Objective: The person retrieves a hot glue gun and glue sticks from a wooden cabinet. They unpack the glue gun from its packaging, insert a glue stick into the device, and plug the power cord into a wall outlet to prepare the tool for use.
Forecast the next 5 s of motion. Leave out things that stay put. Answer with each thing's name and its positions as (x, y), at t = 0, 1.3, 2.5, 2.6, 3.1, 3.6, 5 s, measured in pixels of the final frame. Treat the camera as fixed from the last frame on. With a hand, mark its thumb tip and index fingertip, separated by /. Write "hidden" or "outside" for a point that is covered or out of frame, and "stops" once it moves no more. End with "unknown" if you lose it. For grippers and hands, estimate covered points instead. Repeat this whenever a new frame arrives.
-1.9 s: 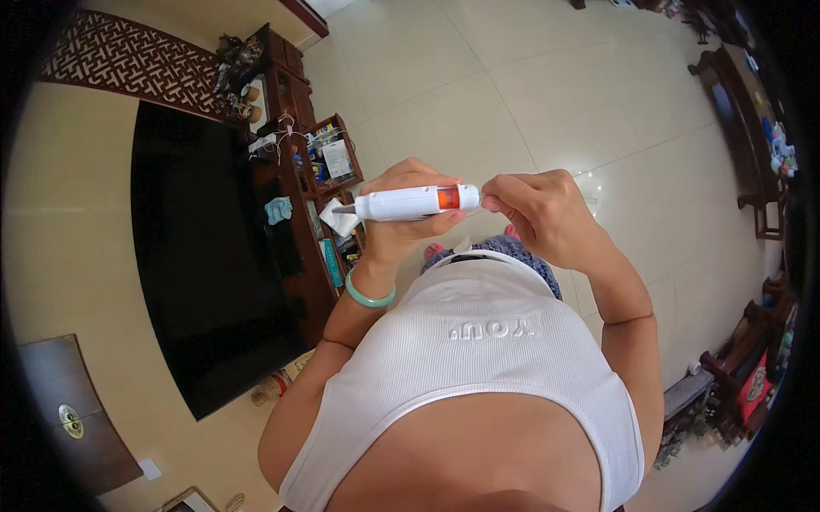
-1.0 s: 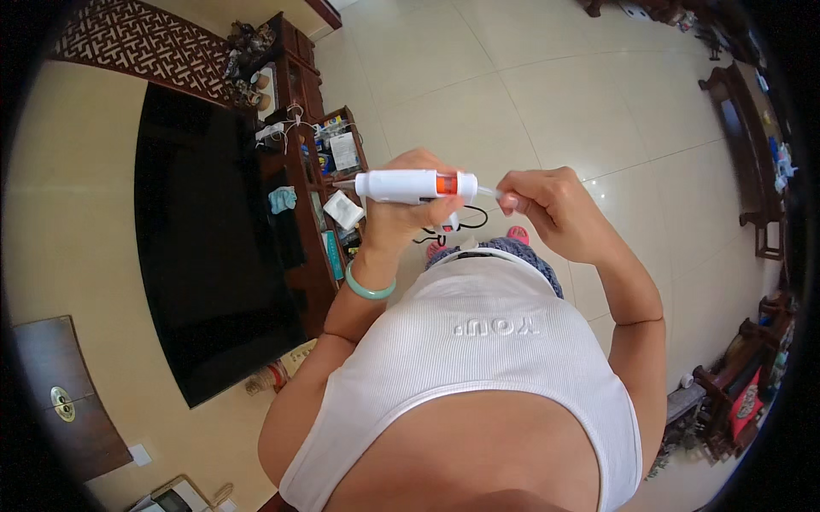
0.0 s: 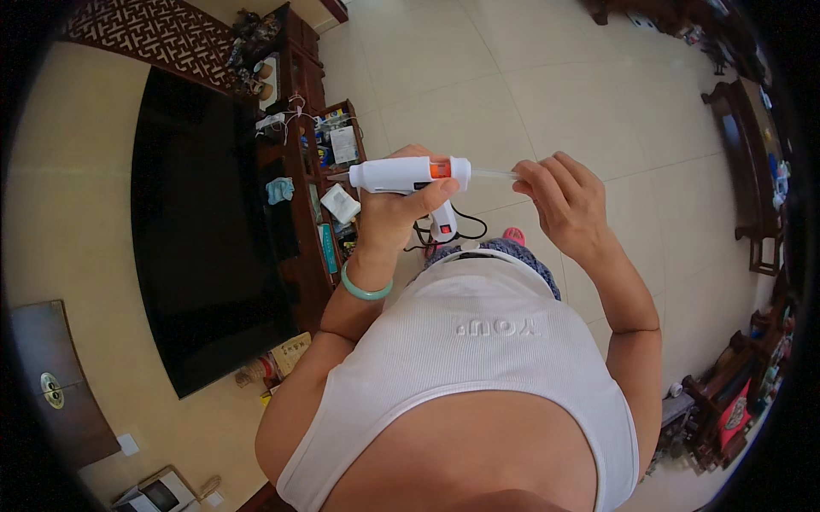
white hot glue gun with black cord: (413, 177) (434, 161) (489, 146) (491, 154) (495, 172) (496, 166) (528, 185)
translucent glue stick: (505, 175) (517, 146) (567, 173) (573, 188) (574, 209) (568, 190) (557, 200)
left hand: (452, 187)/(445, 171) (466, 177)/(460, 152) (437, 180)/(453, 159) (442, 183)/(458, 162) (447, 188)/(460, 172) (445, 191)/(461, 175) (447, 201)/(463, 190)
right hand: (515, 181)/(524, 169) (509, 141)/(508, 110) (480, 171)/(480, 183) (468, 178)/(476, 187) (466, 185)/(464, 185) (476, 196)/(483, 204) (515, 228)/(529, 227)

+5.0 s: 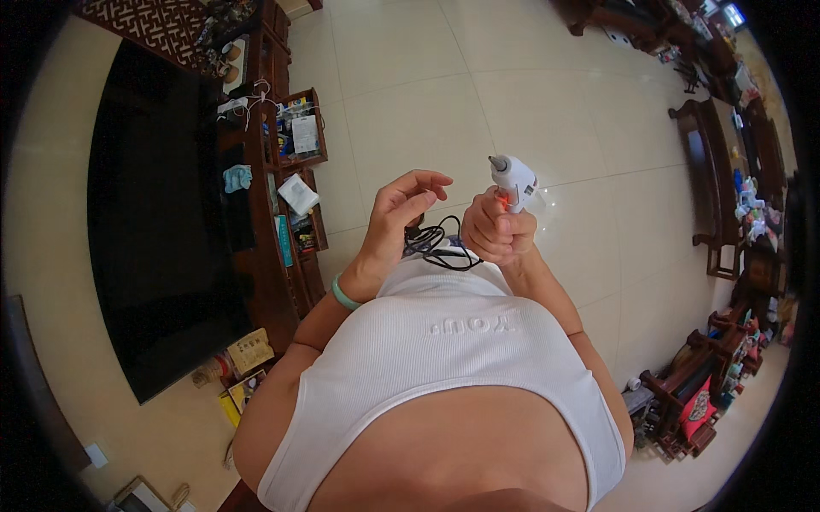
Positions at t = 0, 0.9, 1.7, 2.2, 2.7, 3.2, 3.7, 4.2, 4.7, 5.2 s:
white hot glue gun with black cord: (516, 183) (459, 135) (706, 98) outside outside outside outside outside outside outside
translucent glue stick: (545, 200) hidden hidden hidden hidden hidden hidden outside hidden hidden
left hand: (430, 195)/(446, 185) (344, 169)/(335, 138) (211, 211)/(217, 206) (260, 160)/(263, 158) (298, 102)/(301, 103) (237, 94)/(243, 94) (228, 102)/(227, 102) (226, 97)/(225, 98) (247, 128)/(247, 130) (244, 123)/(243, 123)
right hand: (504, 224)/(513, 224) (436, 157)/(437, 148) (704, 96)/(695, 78) outside outside outside outside outside outside outside

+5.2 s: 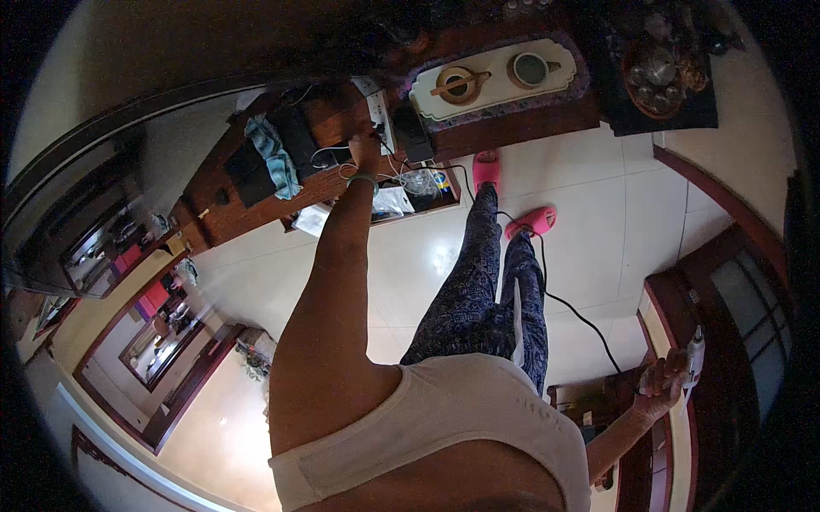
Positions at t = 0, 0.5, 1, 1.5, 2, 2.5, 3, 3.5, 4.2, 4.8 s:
white hot glue gun with black cord: (693, 361) (697, 342) (693, 346) (683, 340) (706, 373) (720, 418) (724, 436) (738, 419) (736, 423) (742, 395)
translucent glue stick: hidden hidden hidden hidden (698, 429) (693, 453) (709, 454) (717, 446) (712, 454) (716, 439)
left hand: (372, 134)/(371, 131) (368, 130)/(366, 136) (377, 137)/(372, 140) (375, 131)/(372, 132) (410, 142)/(411, 138) (633, 335)/(641, 329) (654, 402)/(664, 392) unknown
right hand: (681, 375)/(677, 370) (682, 356)/(678, 352) (679, 361)/(673, 360) (669, 351)/(668, 338) (681, 392)/(678, 369) (697, 429)/(696, 417) (691, 454)/(698, 438) (705, 432)/(720, 414) (707, 431)/(721, 416) (716, 403)/(728, 384)

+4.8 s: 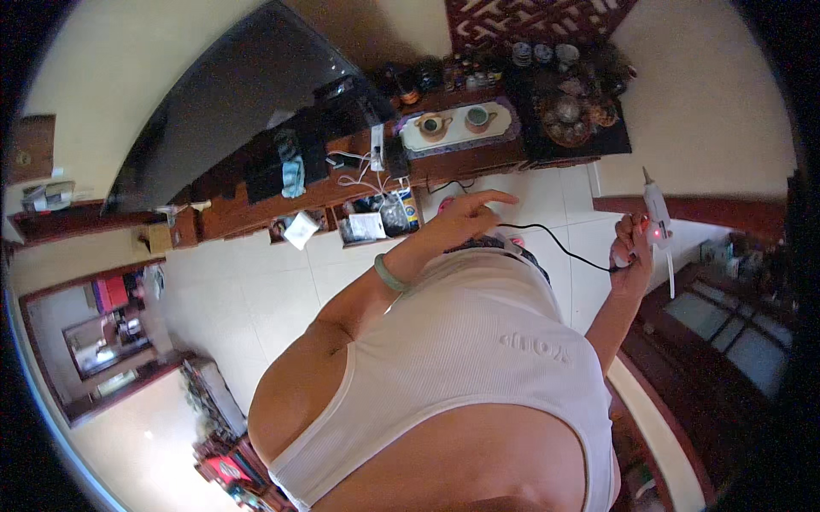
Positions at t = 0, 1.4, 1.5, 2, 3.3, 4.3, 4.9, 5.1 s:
white hot glue gun with black cord: (657, 215) (613, 176) (612, 175) (599, 179) (606, 228) (605, 231) (604, 212) (604, 192)
translucent glue stick: (670, 273) (638, 217) (636, 215) (620, 217) (624, 259) (621, 263) (626, 245) (627, 225)
left hand: (500, 221)/(516, 206) (357, 173)/(339, 170) (356, 174)/(340, 171) (350, 174)/(332, 175) (382, 163)/(378, 167) (386, 164)/(369, 163) (369, 211)/(364, 202) (378, 218)/(381, 216)
right hand: (637, 231)/(638, 216) (601, 188)/(600, 180) (600, 187)/(599, 178) (586, 192)/(586, 187) (593, 237)/(594, 232) (591, 240)/(593, 234) (590, 222)/(592, 217) (591, 208)/(590, 199)

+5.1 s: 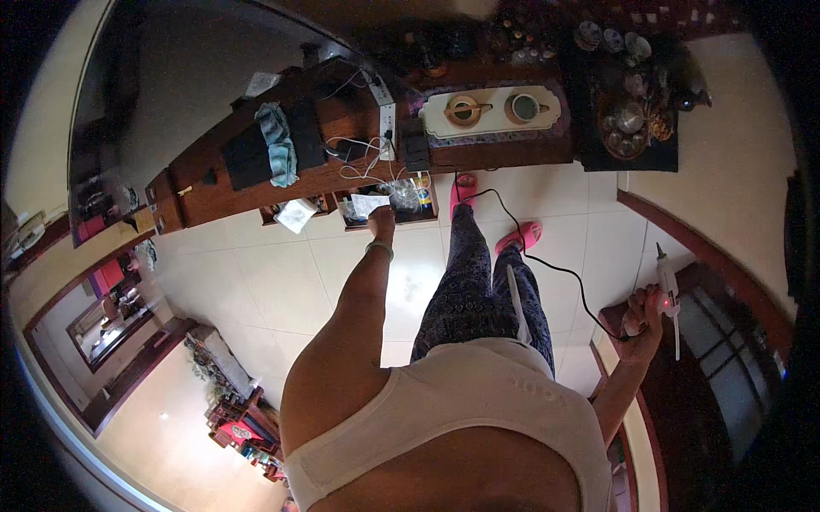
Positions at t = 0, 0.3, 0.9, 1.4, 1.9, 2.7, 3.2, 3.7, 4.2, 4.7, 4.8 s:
white hot glue gun with black cord: (668, 287) (663, 283) (667, 285) (667, 274) (664, 270) (658, 270) (653, 261) (645, 255) (648, 253) (653, 260) (655, 265)
translucent glue stick: (676, 337) (676, 328) (679, 326) (681, 318) (678, 312) (676, 311) (675, 303) (669, 300) (671, 299) (675, 305) (677, 310)
left hand: (389, 208)/(391, 206) (422, 178)/(405, 166) (426, 143)/(395, 140) (428, 145)/(396, 141) (423, 176)/(420, 177) (419, 175)/(418, 177) (404, 186)/(400, 181) (357, 148)/(337, 145) (346, 147)/(338, 163) (352, 157)/(341, 164) (364, 174)/(352, 177)
right hand: (650, 303)/(651, 286) (650, 296)/(648, 285) (655, 296)/(656, 285) (652, 288)/(655, 275) (651, 286)/(651, 273) (647, 286)/(646, 272) (642, 277)/(639, 268) (634, 269)/(632, 260) (636, 269)/(634, 261) (640, 277)/(640, 264) (643, 282)/(641, 269)

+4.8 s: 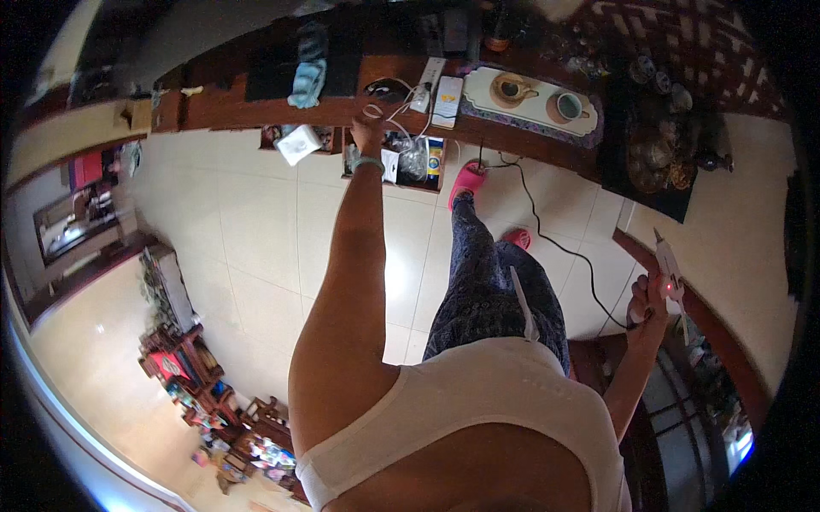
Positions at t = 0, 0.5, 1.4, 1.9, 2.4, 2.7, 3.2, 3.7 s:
white hot glue gun with black cord: (669, 271) (700, 297) (681, 304) (703, 384) (726, 429) (737, 419) (752, 398) (759, 376)
translucent glue stick: (683, 321) (683, 335) (683, 362) (672, 438) (683, 467) (697, 452) (710, 436) (723, 424)
left hand: (385, 120)/(369, 120) (440, 301)/(440, 302) (442, 174)/(445, 174) (422, 198)/(420, 203) (471, 178)/(474, 175) (578, 218)/(578, 209) (691, 292)/(695, 292) (700, 353)/(719, 336)
right hand: (655, 286)/(654, 273) (682, 311)/(682, 295) (666, 310)/(665, 300) (694, 380)/(691, 370) (726, 418)/(731, 404) (742, 407)/(742, 398) (753, 393)/(750, 385) (755, 376)/(754, 363)

